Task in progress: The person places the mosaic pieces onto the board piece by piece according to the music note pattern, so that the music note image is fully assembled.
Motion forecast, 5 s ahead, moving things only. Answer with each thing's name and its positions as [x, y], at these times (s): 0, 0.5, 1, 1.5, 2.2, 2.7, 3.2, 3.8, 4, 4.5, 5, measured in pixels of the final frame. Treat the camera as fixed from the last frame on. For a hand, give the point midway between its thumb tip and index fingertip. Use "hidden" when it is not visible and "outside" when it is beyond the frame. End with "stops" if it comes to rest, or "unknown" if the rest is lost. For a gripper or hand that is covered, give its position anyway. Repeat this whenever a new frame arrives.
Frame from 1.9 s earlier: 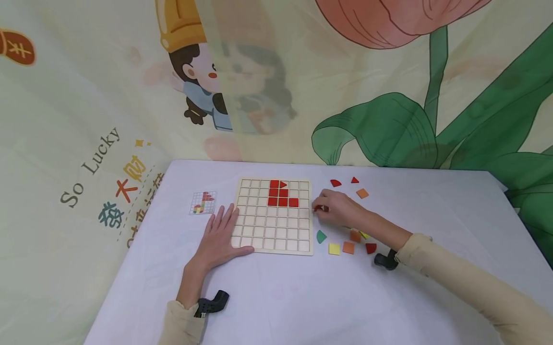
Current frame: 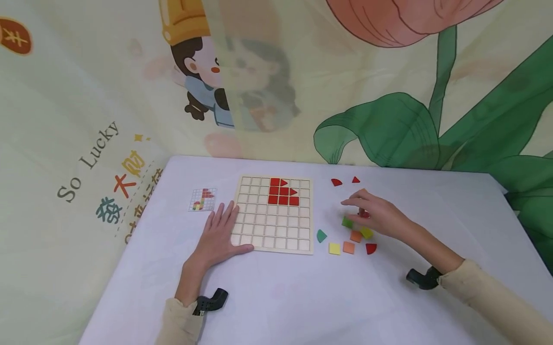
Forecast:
small red triangle tile: [356, 180] [356, 180] [356, 180] [357, 179] [333, 188] [305, 200] stops
right hand: [345, 214] [370, 216] [358, 186] [354, 182] [328, 191] [299, 205] [300, 205] [301, 205] [301, 206] [305, 204] [331, 208]

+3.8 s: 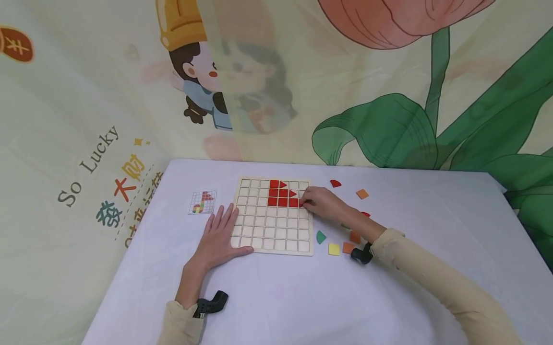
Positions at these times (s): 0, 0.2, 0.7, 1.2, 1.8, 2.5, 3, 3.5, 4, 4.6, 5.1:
right hand: [300, 207] [300, 208] [304, 206] [330, 209] [357, 214] [366, 222] [363, 225] [365, 230] [355, 234] [336, 212] [336, 218]

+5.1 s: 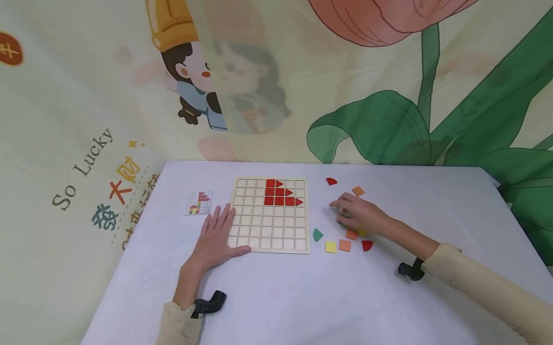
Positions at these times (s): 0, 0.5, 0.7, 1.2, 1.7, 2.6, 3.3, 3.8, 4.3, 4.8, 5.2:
orange square tile: [352, 234] [350, 234] [350, 234] [326, 221] [273, 212] [266, 211] stops
right hand: [332, 215] [352, 242] [352, 243] [322, 228] [271, 216] [268, 218] [266, 242] [305, 245] [344, 232] [345, 230] [337, 225]

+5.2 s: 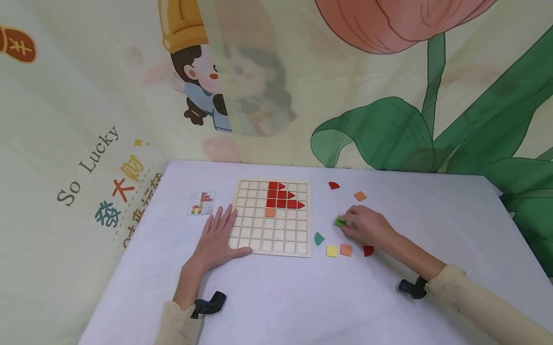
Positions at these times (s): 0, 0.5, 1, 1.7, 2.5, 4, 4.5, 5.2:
green square tile: [340, 222] [279, 225] [268, 224] stops
orange square tile: [346, 250] [346, 250] [346, 250] [346, 250] [346, 250] [283, 237] [268, 236] [268, 233]
right hand: [339, 228] [279, 227] [266, 228] [282, 224] [345, 253] [282, 240] [266, 239] [279, 240]

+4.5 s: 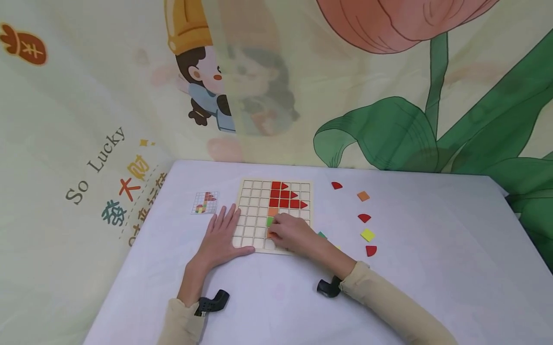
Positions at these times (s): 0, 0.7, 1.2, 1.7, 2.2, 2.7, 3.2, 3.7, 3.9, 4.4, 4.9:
red quarter-circle tile: [337, 186] [337, 186] [337, 186] [337, 186] [337, 186] [338, 186] [339, 188] [338, 189] [336, 190] [333, 193] [282, 243]
right hand: [269, 238] [282, 239] [344, 204] [336, 191] [334, 189] [336, 188] [335, 191] [335, 192] [335, 192] [330, 197] [283, 246]

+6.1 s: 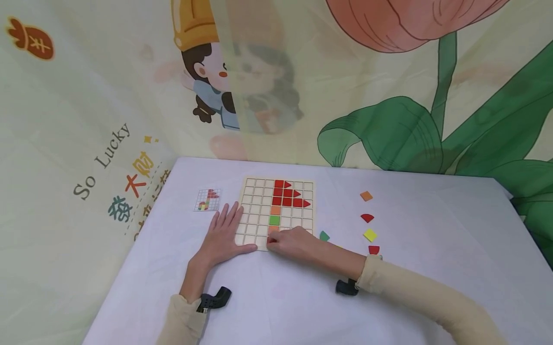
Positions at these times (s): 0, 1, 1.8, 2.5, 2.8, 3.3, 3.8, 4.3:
yellow square tile: [337, 250] [337, 250] [337, 250] [333, 244] [308, 242] [265, 240] [260, 240] [261, 240]
right hand: [274, 251] [347, 228] [351, 248] [333, 252] [309, 249] [267, 244] [260, 247] [295, 270]

